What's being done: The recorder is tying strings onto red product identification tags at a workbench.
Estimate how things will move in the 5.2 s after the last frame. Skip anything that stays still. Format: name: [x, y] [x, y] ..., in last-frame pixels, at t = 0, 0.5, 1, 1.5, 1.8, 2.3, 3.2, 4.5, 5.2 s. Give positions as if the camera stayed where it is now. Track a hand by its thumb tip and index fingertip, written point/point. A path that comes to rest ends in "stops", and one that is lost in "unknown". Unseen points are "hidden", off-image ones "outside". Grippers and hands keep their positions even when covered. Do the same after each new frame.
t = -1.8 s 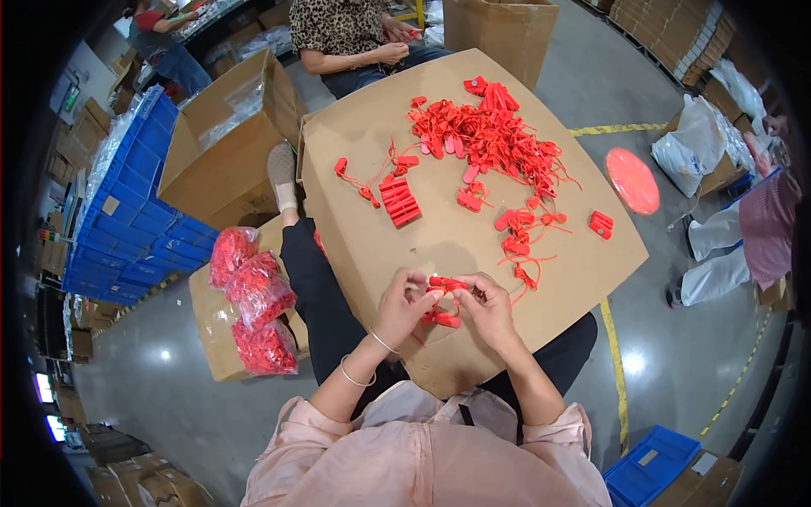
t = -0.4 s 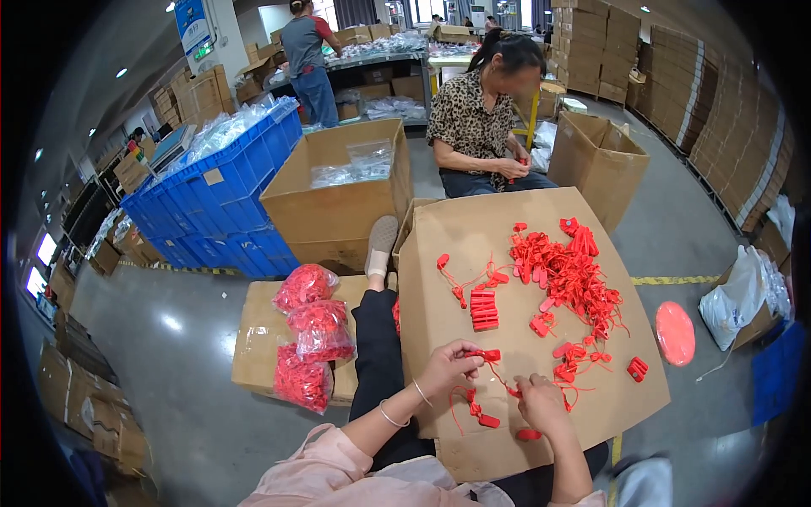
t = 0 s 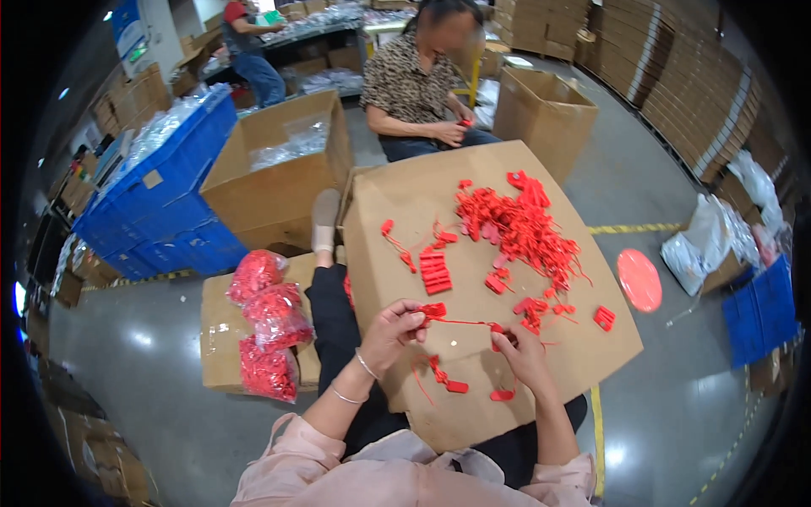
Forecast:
red tag set with string: [444, 314] [468, 359] [459, 365] [460, 369] [474, 373] [566, 68] hidden hidden hidden
red plastic tag piece: [438, 288] [438, 288] [438, 288] [438, 288] [438, 288] [438, 288] [438, 288] [436, 315] [459, 364]
left hand: [419, 317]/[424, 310] [452, 374]/[446, 365] [451, 372]/[450, 367] [454, 371]/[456, 369] [441, 370]/[445, 365] [431, 375]/[434, 373] [420, 335]/[419, 333] [425, 313]/[425, 308] [448, 364]/[454, 359]
right hand: [498, 338]/[499, 336] [481, 352]/[476, 341] [468, 360]/[469, 354] [473, 362]/[468, 360] [489, 363]/[479, 366] [496, 268]/[489, 261] [432, 404]/[437, 398] [465, 404]/[457, 397] [475, 377]/[478, 372]

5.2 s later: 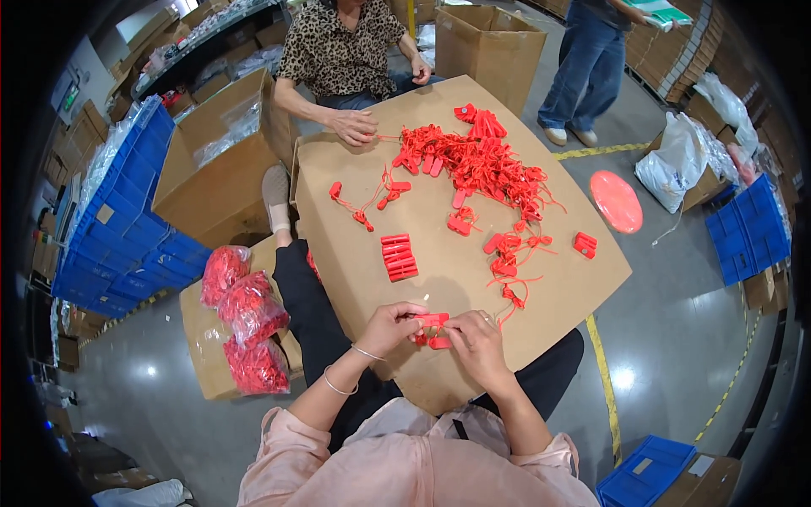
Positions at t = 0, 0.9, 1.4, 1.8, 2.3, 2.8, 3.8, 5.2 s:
red plastic tag piece: [431, 319] [434, 328] [436, 326] [449, 323] [469, 323] [454, 322] [448, 313] [447, 330]
left hand: [420, 321]/[427, 314] [430, 329]/[435, 321] [435, 328]/[443, 322] [444, 326]/[454, 317] [453, 329]/[458, 332] [446, 322]/[451, 328] [436, 315]/[440, 317] [441, 327]/[443, 324]
right hand: [451, 330]/[453, 325] [450, 336]/[452, 332] [450, 335]/[454, 329] [459, 329]/[460, 326] [502, 297]/[497, 297] [453, 340]/[448, 334] [455, 331]/[456, 322] [457, 322]/[455, 314]

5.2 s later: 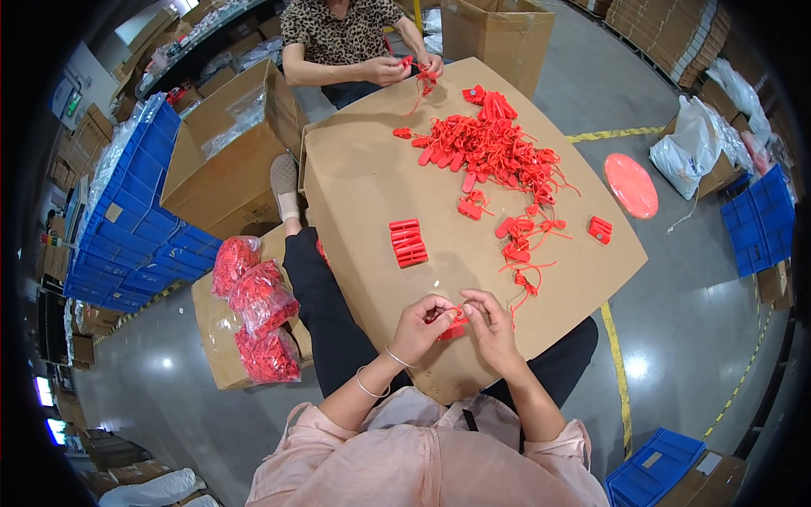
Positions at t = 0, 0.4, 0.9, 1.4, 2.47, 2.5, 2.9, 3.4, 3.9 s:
red string with attached tag: [451, 332] [458, 338] [447, 335] [457, 353] [450, 334] [449, 334] [448, 332] [443, 315] [445, 331]
red plastic tag piece: [456, 317] [460, 327] [445, 332] [451, 333] [460, 305] [460, 304] [453, 304] [423, 304] [426, 322]
left hand: [451, 314]/[453, 311] [458, 317]/[459, 325] [442, 305]/[440, 316] [452, 340]/[450, 345] [449, 310]/[448, 308] [449, 309]/[447, 306] [453, 313]/[453, 300] [433, 312]/[433, 302] [435, 331]/[436, 325]
right hand: [467, 309]/[465, 301] [466, 309]/[462, 307] [464, 334]/[459, 328] [471, 349]/[468, 343] [467, 316]/[468, 308] [467, 316]/[468, 308] [462, 312]/[462, 299] [458, 325]/[462, 317] [460, 314]/[461, 306]

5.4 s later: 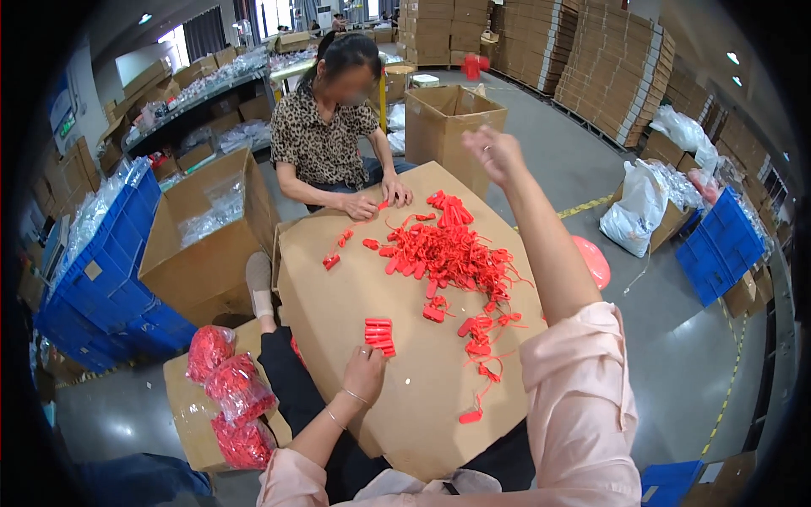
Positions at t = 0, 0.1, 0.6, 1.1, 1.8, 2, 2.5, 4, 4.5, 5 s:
red string with attached tag: [474, 66] [460, 43] hidden hidden hidden hidden hidden hidden hidden hidden
red plastic tag piece: [482, 62] [463, 39] hidden hidden hidden hidden hidden hidden hidden hidden
red string with attached tag: [482, 389] [482, 389] [479, 385] [462, 390] [436, 413] [436, 414] [436, 416] [434, 409] [434, 423] [429, 427]
red plastic tag piece: [383, 352] [383, 352] [370, 349] [381, 375] [397, 397] [407, 401] [418, 409] [421, 414] [435, 405] [449, 394]
left hand: [383, 361]/[379, 357] [376, 362]/[374, 359] [366, 357]/[363, 354] [376, 383]/[376, 367] [390, 403]/[392, 391] [398, 403]/[399, 395] [412, 410]/[416, 401] [425, 418]/[429, 407] [431, 404]/[440, 394] [424, 408]/[424, 413]
right hand: [483, 127]/[474, 128] [432, 177]/[427, 174] [503, 372]/[497, 368] [434, 421]/[433, 406] [473, 388]/[477, 385] [460, 396]/[462, 393] [434, 413]/[435, 408] [433, 422]/[437, 415] [429, 420]/[433, 418] [476, 380]/[474, 374]

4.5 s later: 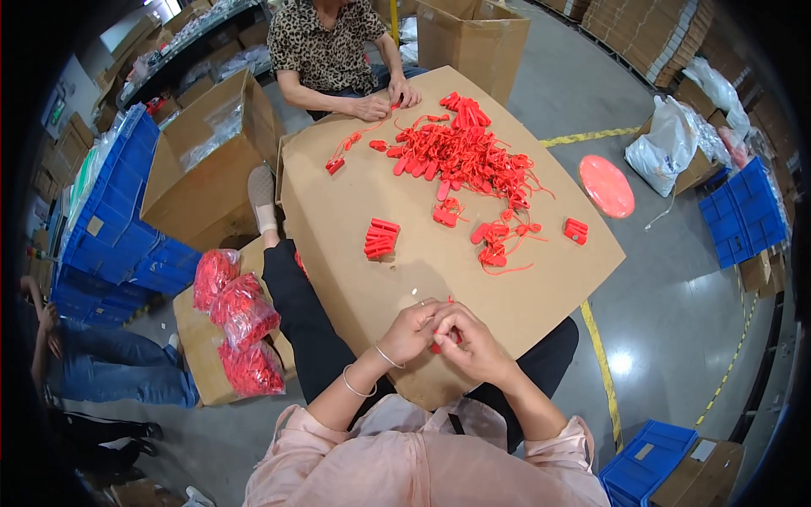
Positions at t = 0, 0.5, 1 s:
red plastic tag piece: [445, 318] [461, 307] [453, 346]
left hand: [442, 318]/[453, 307] [434, 323]/[435, 327] [448, 342]/[453, 345]
right hand: [438, 336]/[443, 334] [494, 295]/[492, 287] [460, 318]/[457, 315]

